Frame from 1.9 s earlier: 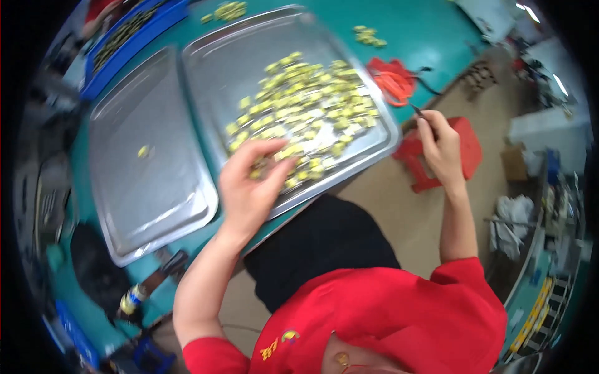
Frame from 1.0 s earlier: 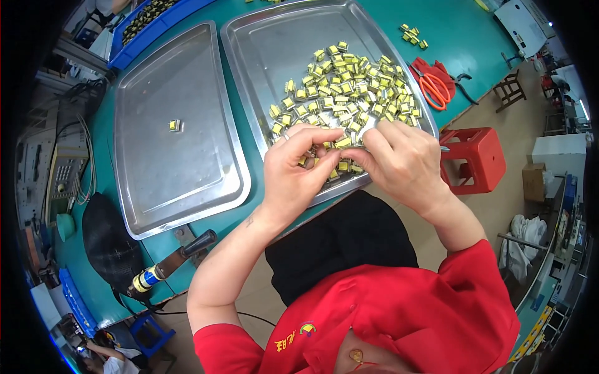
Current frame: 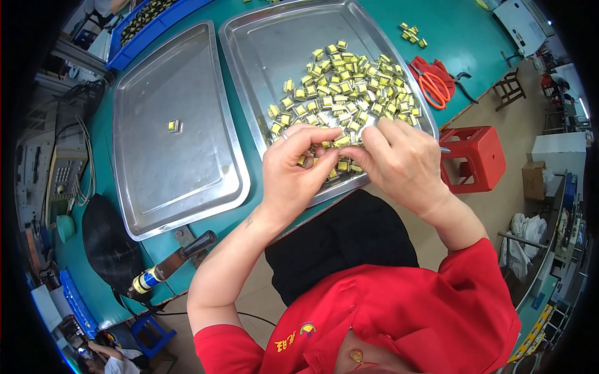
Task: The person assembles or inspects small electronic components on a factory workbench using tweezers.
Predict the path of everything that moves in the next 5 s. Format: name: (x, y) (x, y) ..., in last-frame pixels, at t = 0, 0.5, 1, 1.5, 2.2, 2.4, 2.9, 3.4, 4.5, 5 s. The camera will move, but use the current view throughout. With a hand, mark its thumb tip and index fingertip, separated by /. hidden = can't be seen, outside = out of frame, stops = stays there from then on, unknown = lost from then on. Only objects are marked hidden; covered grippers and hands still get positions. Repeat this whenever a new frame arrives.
metal tweezers: (444, 150) (415, 138) (386, 127) (386, 131) (398, 126) (412, 130) (431, 119) hidden (394, 128) (560, 258)
small yellow transformer: (342, 141) (342, 138) (343, 137) (340, 131) (337, 136) (334, 139) (325, 125) (301, 134) (336, 134) (316, 125)
handful of yellow transformers: (305, 160) (306, 158) (309, 156) (306, 149) (309, 151) (308, 153) (308, 136) (294, 154) (303, 148) (295, 135)
left hand: (335, 151)/(336, 133) (337, 149)/(336, 131) (340, 151)/(340, 123) (337, 144)/(334, 114) (341, 150)/(345, 118) (340, 154)/(345, 122) (331, 140)/(334, 110) (287, 119)/(315, 128) (336, 146)/(331, 125) (317, 140)/(313, 119)
right hand: (350, 151)/(378, 148) (357, 147)/(374, 139) (358, 143)/(349, 127) (352, 144)/(348, 124) (362, 145)/(362, 124) (380, 137)/(383, 121) (409, 122)/(411, 112) (387, 127)/(388, 115) (369, 123)/(364, 118) unknown

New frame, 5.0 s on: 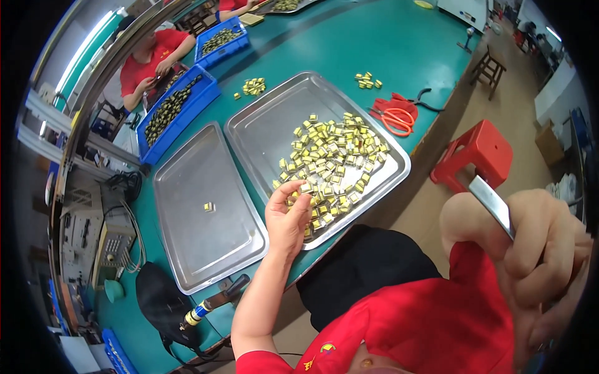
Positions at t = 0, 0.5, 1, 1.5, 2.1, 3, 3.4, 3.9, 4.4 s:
metal tweezers: (493, 206) (430, 91) (405, 111) (412, 99) (409, 75) (358, 47) (339, 41) (316, 35) (308, 42)
orange-handled scissors: (395, 119) (395, 119) (397, 118) (402, 103) (383, 70) (310, 50) (312, 48) (289, 33) (258, 24)
right hand: (531, 290)/(545, 275) (418, 95)/(423, 92) (410, 125)/(412, 116) (409, 110)/(410, 102) (383, 71)/(385, 72) (343, 50)/(344, 50) (314, 51)/(328, 43) (297, 28)/(309, 34) (298, 50)/(302, 51)

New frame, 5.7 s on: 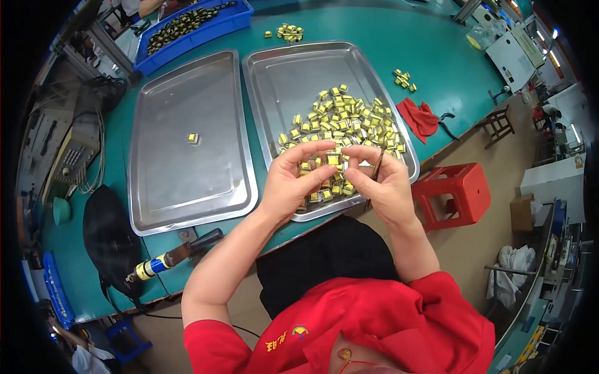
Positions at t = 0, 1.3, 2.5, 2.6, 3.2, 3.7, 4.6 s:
metal tweezers: (378, 165) (363, 163) (362, 161) (363, 160) (365, 153) (362, 169) (370, 163)
left hand: (333, 171)/(332, 146) (323, 160)/(332, 138) (321, 157)/(333, 147) (322, 159)/(333, 148) (329, 168)/(326, 149) (332, 171)/(331, 148) (328, 166)/(338, 150)
right hand: (348, 173)/(344, 151) (358, 166)/(360, 157) (334, 170)/(339, 145) (336, 170)/(340, 144) (342, 170)/(333, 143) (338, 173)/(337, 142) (341, 169)/(344, 151)

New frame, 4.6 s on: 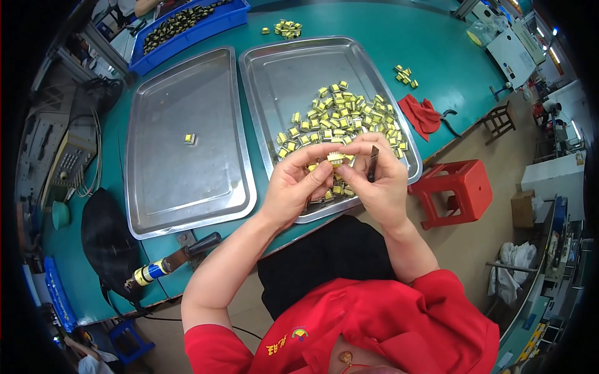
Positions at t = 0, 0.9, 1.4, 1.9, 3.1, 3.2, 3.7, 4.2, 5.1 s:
metal tweezers: (373, 163) (371, 163) (372, 163) (371, 171) (377, 164) (377, 164) (382, 162) (385, 159) (384, 165)
small yellow transformer: (335, 159) (335, 157) (335, 158) (336, 156) (340, 159) (339, 159) (340, 156) (348, 154) (345, 158)
handful of yellow transformers: (314, 167) (314, 168) (313, 168) (310, 172) (308, 177) (308, 177) (310, 176) (267, 148) (211, 123)
left hand: (329, 166)/(339, 149) (333, 167)/(339, 147) (334, 168)/(342, 147) (332, 168)/(338, 147) (334, 172)/(338, 147) (335, 172)/(338, 147) (335, 171)/(338, 149) (265, 133)/(272, 117) (324, 163)/(328, 135)
right hand: (342, 169)/(345, 150) (342, 170)/(344, 149) (342, 169)/(344, 152) (345, 167)/(346, 150) (344, 170)/(346, 151) (344, 170)/(347, 151) (345, 167)/(349, 150) (354, 159)/(351, 144) (348, 169)/(350, 150)

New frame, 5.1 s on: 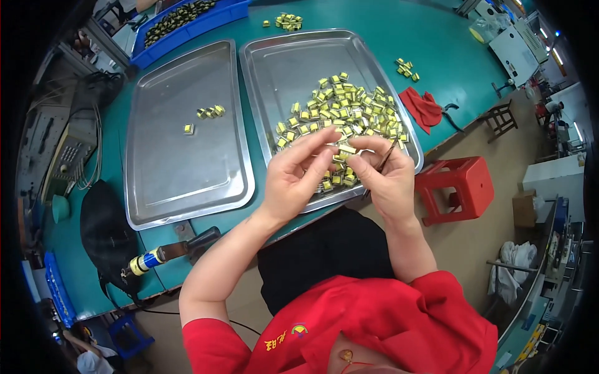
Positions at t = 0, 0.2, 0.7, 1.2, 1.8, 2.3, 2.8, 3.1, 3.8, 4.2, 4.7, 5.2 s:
metal tweezers: (387, 157) (387, 158) (378, 168) (380, 170) (374, 178) (379, 168) (379, 167) (380, 160) (375, 171) (377, 170) (379, 159) (379, 156)
left hand: (325, 153)/(331, 125) (336, 161)/(345, 138) (332, 161)/(339, 141) (330, 162)/(339, 144) (330, 165)/(340, 148) (333, 162)/(340, 143) stops

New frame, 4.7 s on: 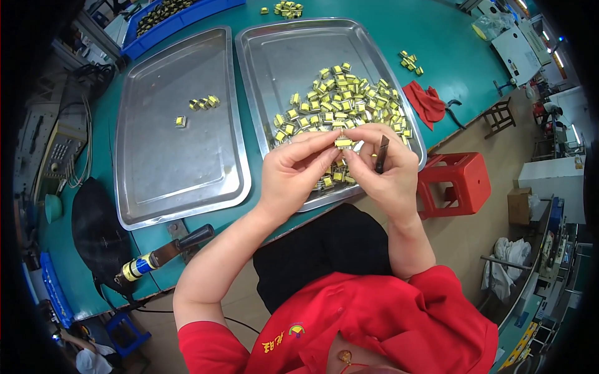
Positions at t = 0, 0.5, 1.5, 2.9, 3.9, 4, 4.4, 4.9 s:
metal tweezers: (382, 154) (381, 151) (377, 158) (381, 154) (381, 152) (372, 157) (373, 158) (371, 143)
small yellow transformer: (343, 143) (345, 144) (347, 149) (343, 144) (342, 143) (339, 148) (336, 145) (330, 139)
left hand: (334, 153)/(339, 131) (332, 155)/(340, 134) (333, 156)/(343, 139) (334, 155)/(338, 135) (332, 153)/(337, 135) (329, 157)/(333, 139) (328, 155)/(331, 136) (326, 150)/(327, 131)
right hand: (350, 155)/(350, 133) (351, 155)/(350, 134) (349, 156)/(348, 139) (350, 153)/(349, 134) (350, 153)/(350, 137) (347, 156)/(350, 141) (345, 155)/(345, 138) (339, 148)/(340, 132)

